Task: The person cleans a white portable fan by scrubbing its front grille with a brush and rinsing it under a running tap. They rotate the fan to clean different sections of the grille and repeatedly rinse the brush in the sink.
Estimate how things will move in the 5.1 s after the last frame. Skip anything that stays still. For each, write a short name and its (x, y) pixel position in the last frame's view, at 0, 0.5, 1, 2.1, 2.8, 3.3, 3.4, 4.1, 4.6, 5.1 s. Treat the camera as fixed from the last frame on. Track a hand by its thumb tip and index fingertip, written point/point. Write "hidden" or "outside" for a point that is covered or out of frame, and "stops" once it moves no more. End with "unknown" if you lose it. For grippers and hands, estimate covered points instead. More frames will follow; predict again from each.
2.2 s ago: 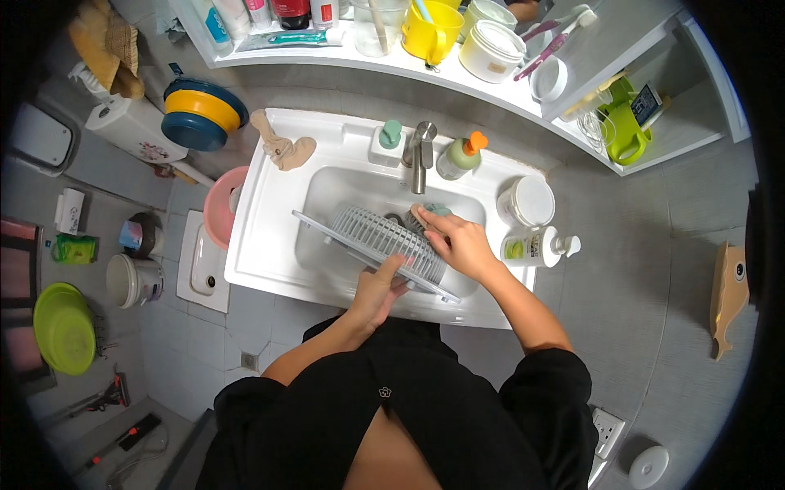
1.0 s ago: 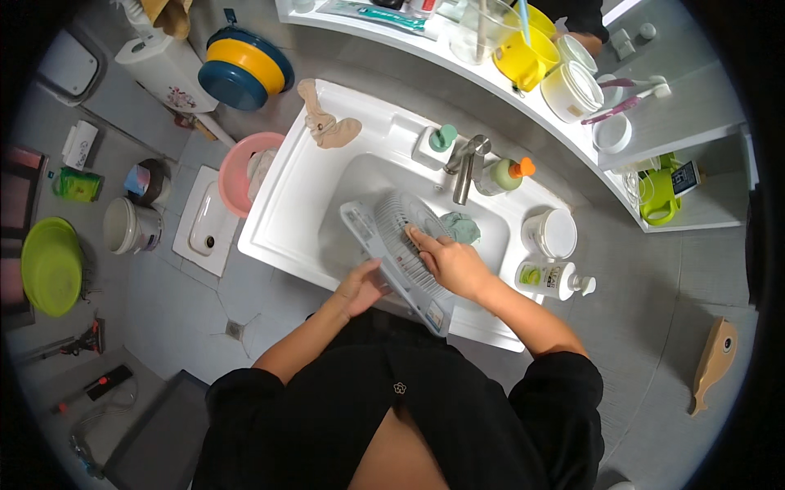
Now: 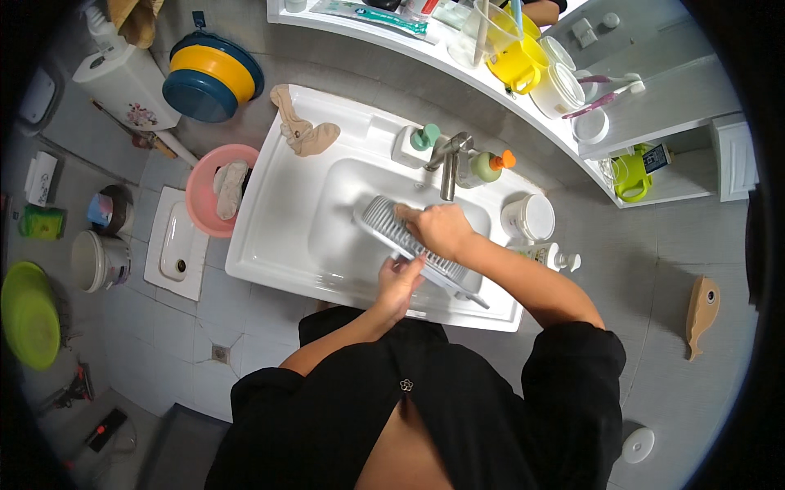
light grey plastic fan grille: (411, 243) (401, 255) (382, 254) (380, 258) (390, 239) (382, 235) (388, 239) (390, 238) (390, 244) (402, 256)
wooden-handled scrub brush: (415, 222) (437, 215) (397, 226) (423, 261) (453, 238) (447, 261) (454, 262) (420, 269) (415, 269) (416, 240)
left hand: (419, 256)/(410, 252) (397, 261)/(401, 254) (381, 261)/(381, 256) (371, 258)/(370, 256) (394, 251)/(391, 235) (378, 233)/(382, 229) (381, 235)/(384, 231) (379, 238)/(386, 236) (386, 258)/(385, 245) (414, 270)/(405, 253)
right hand: (413, 226)/(403, 211) (428, 215)/(422, 202) (396, 234)/(388, 213) (420, 269)/(410, 245) (441, 232)/(439, 203) (446, 268)/(441, 241) (449, 271)/(444, 244) (418, 275)/(408, 252) (417, 275)/(405, 255) (387, 226)/(373, 213)

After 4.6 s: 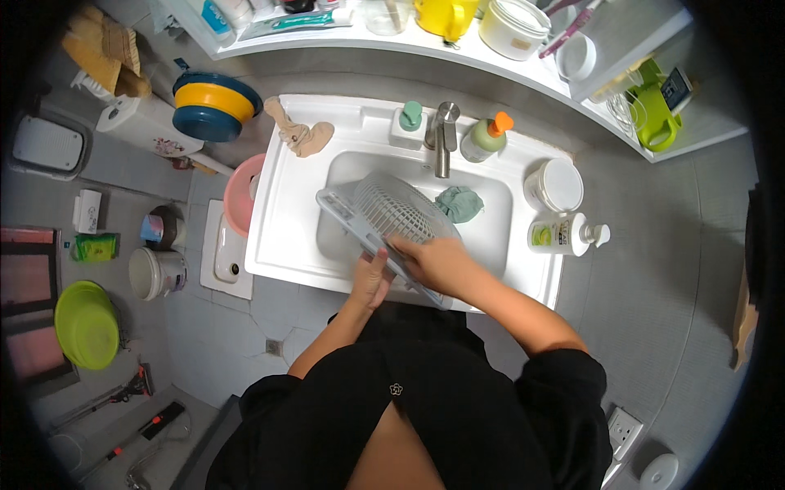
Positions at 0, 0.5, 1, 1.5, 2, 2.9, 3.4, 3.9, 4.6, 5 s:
light grey plastic fan grille: (390, 230) (405, 242) (408, 227) (399, 224) (402, 228) (397, 238) (397, 238) (397, 238) (397, 238) (403, 210)
wooden-handled scrub brush: (407, 255) (409, 224) (394, 226) (479, 259) (489, 253) (439, 226) (415, 171) (414, 172) (431, 251) (421, 238)
left hand: (379, 245)/(386, 232) (408, 256)/(405, 238) (424, 282)/(424, 252) (407, 263)/(408, 240) (396, 264)/(398, 242) (338, 231)/(340, 235) (423, 107)/(424, 106) (422, 111)/(424, 108) (350, 301)/(356, 291) (398, 255)/(404, 234)
right hand: (409, 260)/(395, 241) (377, 212)/(364, 202) (399, 233)/(380, 210) (471, 264)/(479, 230) (481, 254)/(492, 229) (440, 204)/(437, 203) (419, 148)/(416, 152) (417, 149)/(414, 150) (422, 255)/(422, 231) (425, 249)/(419, 221)

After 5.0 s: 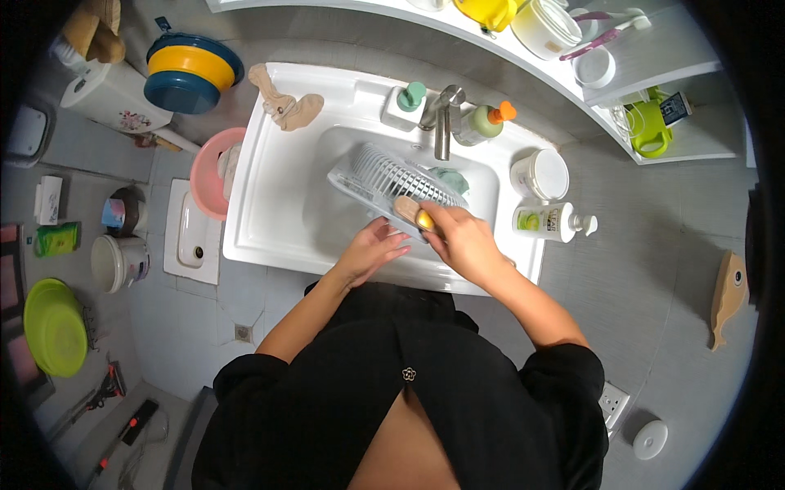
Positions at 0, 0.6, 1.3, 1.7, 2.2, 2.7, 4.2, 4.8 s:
light grey plastic fan grille: (394, 191) (397, 199) (398, 198) (399, 199) (400, 201) (401, 206) (397, 207) (387, 207)
wooden-handled scrub brush: (427, 222) (443, 217) (437, 229) (439, 231) (451, 233) (394, 201) (430, 239) (446, 259)
left hand: (397, 238)/(400, 217) (398, 229)/(400, 215) (397, 227)/(398, 212) (396, 228)/(397, 213) (397, 227)/(398, 213) (401, 235)/(403, 221) (373, 210)/(393, 209) (360, 211)/(379, 205)
right hand: (430, 234)/(426, 205) (442, 231)/(435, 202) (439, 237)/(420, 210) (441, 237)/(422, 214) (450, 246)/(433, 218) (394, 213)/(383, 197) (433, 251)/(419, 223) (447, 265)/(436, 244)

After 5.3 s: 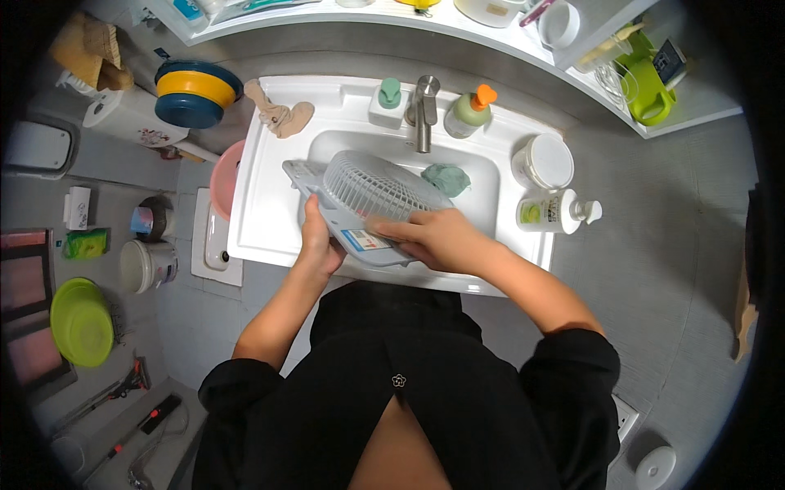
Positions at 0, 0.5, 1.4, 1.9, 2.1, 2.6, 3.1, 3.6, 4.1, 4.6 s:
light grey plastic fan grille: (370, 205) (387, 213) (377, 199) (385, 193) (372, 185) (382, 163) (373, 213) (376, 227) (369, 226) (367, 222)
wooden-handled scrub brush: (392, 233) (407, 230) (373, 206) (431, 230) (397, 201) (467, 199) (458, 207) (449, 221) (412, 220) (387, 194)
left hand: (313, 194)/(344, 191) (318, 183)/(347, 191) (335, 200)/(369, 198) (356, 194)/(386, 193) (368, 191)/(397, 191) (374, 142)/(391, 143) (378, 231)/(382, 212) (392, 270)/(392, 244) (377, 247)/(378, 240) (390, 244)/(387, 239)
right hand: (411, 249)/(382, 227) (418, 246)/(396, 221) (374, 214)/(357, 194) (433, 244)/(421, 219) (406, 217)/(391, 193) (459, 200)/(457, 170) (449, 207)/(449, 177) (422, 214)/(410, 189) (400, 216)/(390, 189) (376, 197)/(370, 177)

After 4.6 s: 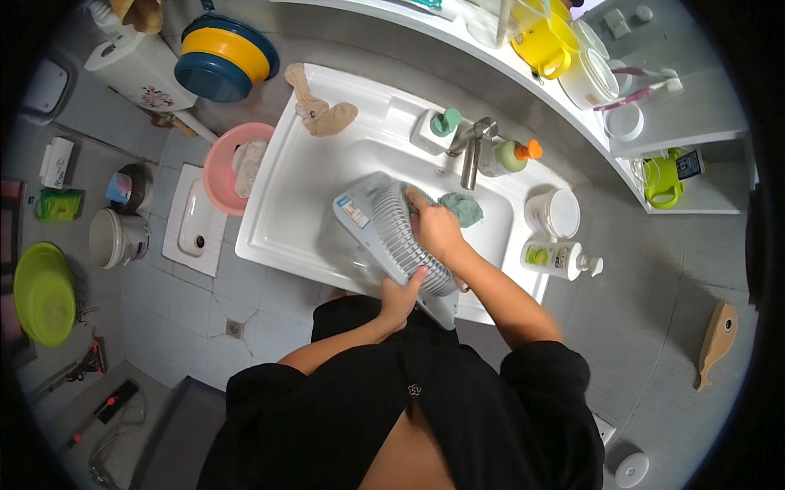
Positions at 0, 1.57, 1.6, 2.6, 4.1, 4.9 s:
wooden-handled scrub brush: (426, 220) (466, 249) (464, 249) (441, 238) (444, 237) (377, 222)
left hand: (418, 269)/(411, 263) (352, 240)/(367, 232) (353, 240)/(367, 233) (358, 225)/(374, 213) (349, 228)/(365, 217) (354, 233)/(367, 225)
right hand: (414, 222)/(410, 200) (456, 252)/(456, 226) (455, 255)/(455, 229) (444, 250)/(436, 222) (442, 244)/(427, 219) (380, 228)/(368, 208)

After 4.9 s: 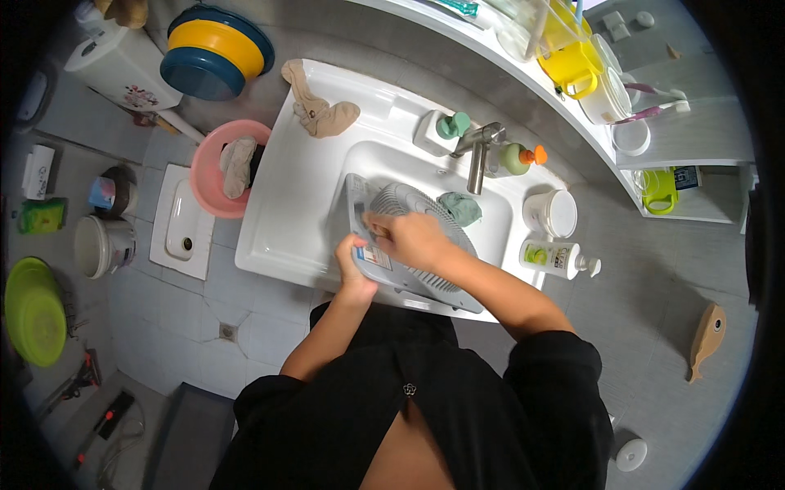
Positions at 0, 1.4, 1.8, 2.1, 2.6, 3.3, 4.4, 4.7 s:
wooden-handled scrub brush: (384, 229) (433, 247) (440, 248) (457, 254) (446, 215) (449, 230) (457, 235) (447, 243)
left hand: (360, 240)/(371, 231) (343, 241)/(358, 231) (336, 236)/(353, 227) (324, 247)/(365, 234) (397, 245)/(385, 235) (402, 237)/(388, 225) (398, 251)/(387, 238) (393, 241)/(383, 234)
right hand: (388, 235)/(374, 215) (432, 253)/(416, 232) (431, 254)/(421, 228) (437, 240)/(432, 223) (418, 203)/(411, 189) (436, 234)/(426, 204) (453, 244)/(444, 217) (447, 256)/(435, 234)

